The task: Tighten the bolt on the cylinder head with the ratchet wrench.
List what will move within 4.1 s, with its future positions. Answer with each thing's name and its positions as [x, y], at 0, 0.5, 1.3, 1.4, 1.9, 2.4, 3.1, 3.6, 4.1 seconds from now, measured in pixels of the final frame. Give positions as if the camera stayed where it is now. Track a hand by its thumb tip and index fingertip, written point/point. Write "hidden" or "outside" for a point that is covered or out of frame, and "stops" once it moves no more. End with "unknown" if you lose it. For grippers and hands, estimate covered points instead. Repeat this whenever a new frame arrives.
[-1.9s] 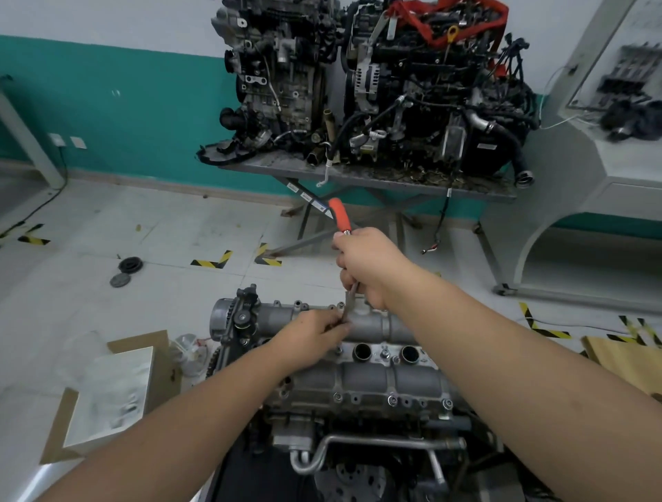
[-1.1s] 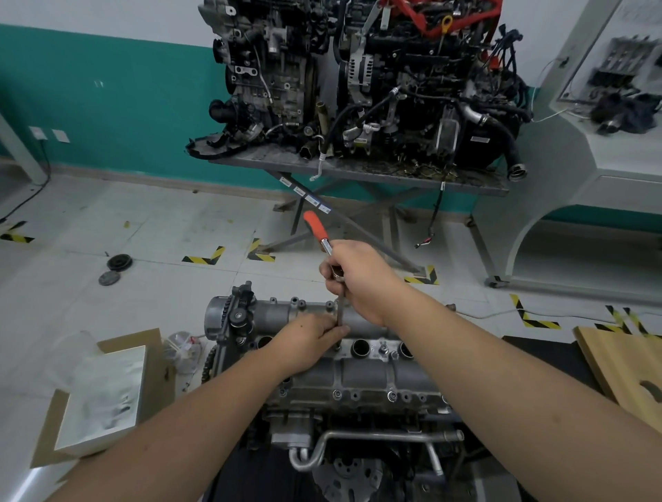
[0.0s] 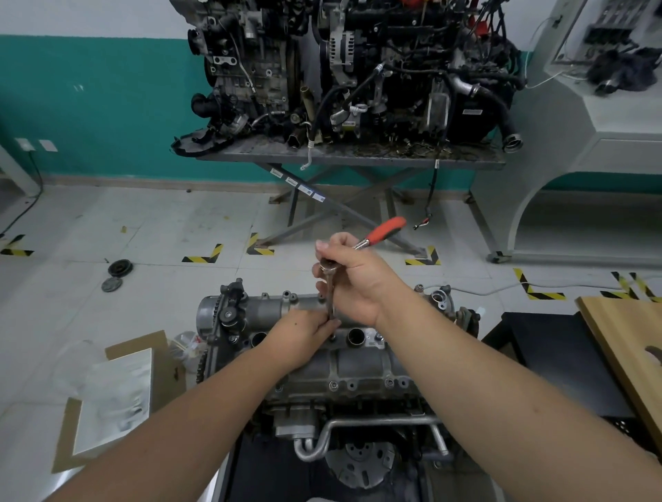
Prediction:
red-handled ratchet wrench with extension: [360, 245] [296, 279] [370, 261] [352, 273] [293, 274] [376, 260] [305, 276] [312, 242] [330, 294]
left hand: [335, 320]/[322, 337] [334, 319]/[327, 334] [337, 323]/[326, 336] [330, 324]/[323, 332] [335, 321]/[329, 322] [337, 324]/[325, 336] [336, 321]/[327, 328] [337, 323]/[327, 333] [332, 318]/[330, 324]
right hand: [312, 248]/[332, 253] [308, 265]/[303, 253] [325, 245]/[327, 255] [309, 254]/[295, 244] [292, 276]/[295, 251] [332, 254]/[336, 257] [305, 280]/[308, 256] [312, 249]/[310, 266] [308, 270]/[294, 254]

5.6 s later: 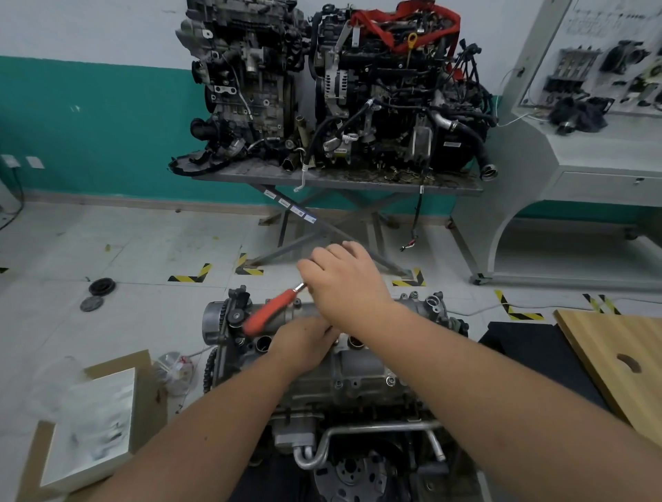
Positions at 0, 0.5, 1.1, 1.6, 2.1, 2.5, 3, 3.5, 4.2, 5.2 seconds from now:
red-handled ratchet wrench with extension: [296, 291] [308, 251] [323, 295] [297, 267] [361, 253] [313, 294] [305, 259] [352, 292] [313, 255] [293, 274]
left hand: [334, 320]/[328, 328] [339, 324]/[326, 338] [336, 318]/[339, 314] [338, 325]/[332, 330] [340, 326]/[330, 335] [333, 322]/[336, 322] [339, 324]/[329, 336] [332, 325]/[329, 332] [338, 328]/[329, 336] [337, 321]/[333, 327]
right hand: [317, 278]/[310, 269] [314, 252]/[315, 270] [317, 273]/[307, 260] [302, 262]/[316, 261] [325, 260]/[328, 258] [328, 282]/[312, 267] [311, 256]/[326, 275] [317, 269]/[308, 256] [316, 259]/[317, 279] [302, 270]/[314, 261]

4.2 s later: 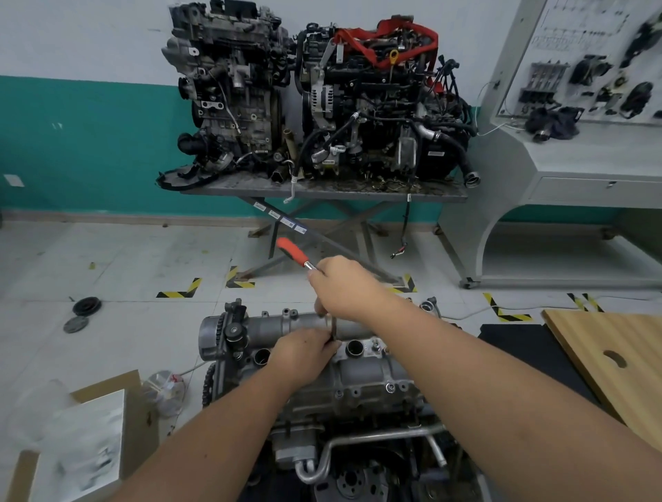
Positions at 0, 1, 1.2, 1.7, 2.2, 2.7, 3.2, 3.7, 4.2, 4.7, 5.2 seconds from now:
red-handled ratchet wrench with extension: [309, 266] [290, 286] [311, 264] [343, 294] [336, 304] [323, 263] [348, 260] [307, 271] [296, 300] [312, 279] [351, 298]
right hand: [313, 270]/[315, 289] [300, 281]/[311, 272] [318, 268]/[323, 286] [318, 272]/[308, 258] [309, 288]/[300, 278] [318, 285]/[314, 290] [331, 263]/[325, 264] [297, 276]/[310, 289] [322, 292]/[306, 311] [325, 295]/[323, 293] [330, 283]/[327, 256]

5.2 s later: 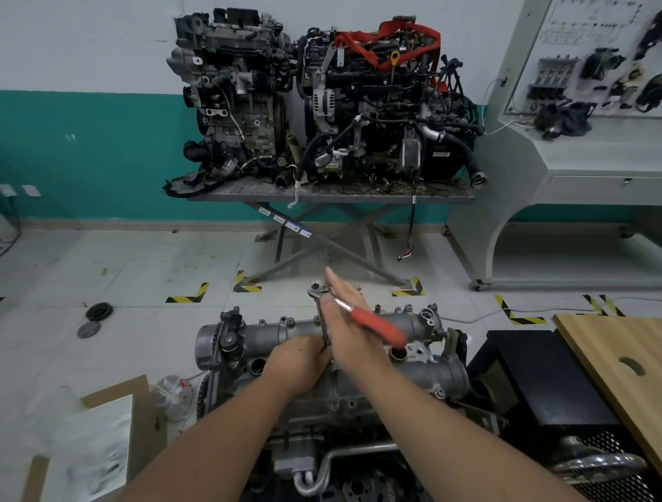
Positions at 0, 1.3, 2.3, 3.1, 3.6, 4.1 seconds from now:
red-handled ratchet wrench with extension: [345, 307] [299, 287] [378, 318] [315, 282] [317, 270] [367, 299]
left hand: [329, 344]/[321, 360] [300, 274]/[309, 281] [381, 309]/[357, 309] [337, 270]/[350, 280] [335, 272]/[348, 284] [361, 291]/[346, 290]
right hand: [321, 293]/[316, 265] [314, 334]/[323, 352] [338, 338]/[330, 329] [332, 341]/[336, 344] [325, 344]/[335, 347] [323, 340]/[333, 341]

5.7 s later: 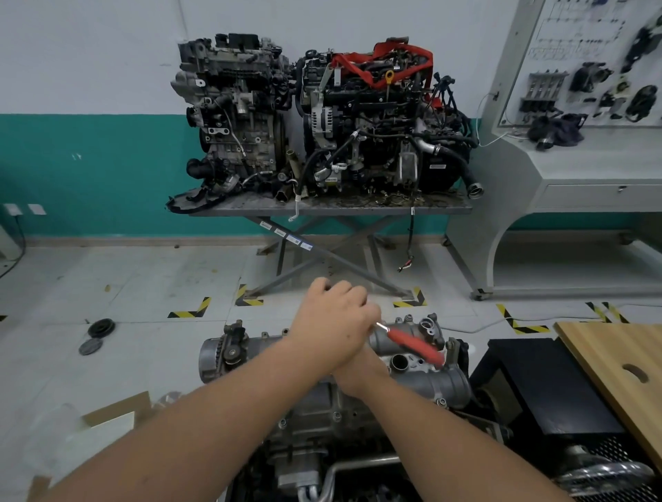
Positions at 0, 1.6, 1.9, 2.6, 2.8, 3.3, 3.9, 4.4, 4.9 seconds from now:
red-handled ratchet wrench with extension: [384, 328] hidden [306, 315] [366, 294] [367, 293] [354, 290] [346, 260] [365, 261] [368, 268]

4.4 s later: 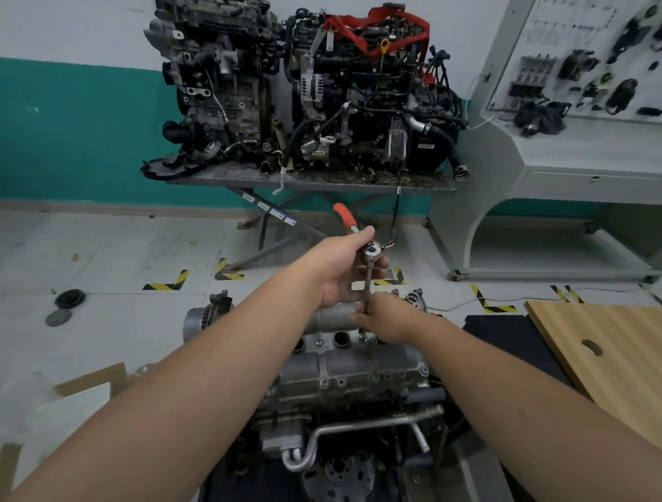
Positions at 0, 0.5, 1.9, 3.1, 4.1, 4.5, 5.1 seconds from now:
red-handled ratchet wrench with extension: [358, 233] [360, 241] [360, 271] [353, 296] [394, 263] [338, 273] [350, 244]
left hand: [372, 230]/[376, 251] [374, 238]/[380, 260] [379, 242]/[390, 236] [362, 332]/[351, 316] [361, 333]/[359, 330] stops
right hand: [352, 315]/[369, 325] [353, 320]/[355, 312] [400, 236]/[391, 243] [352, 272]/[345, 262] [372, 243]/[365, 242] [362, 267]/[353, 255] [357, 254]/[353, 263]

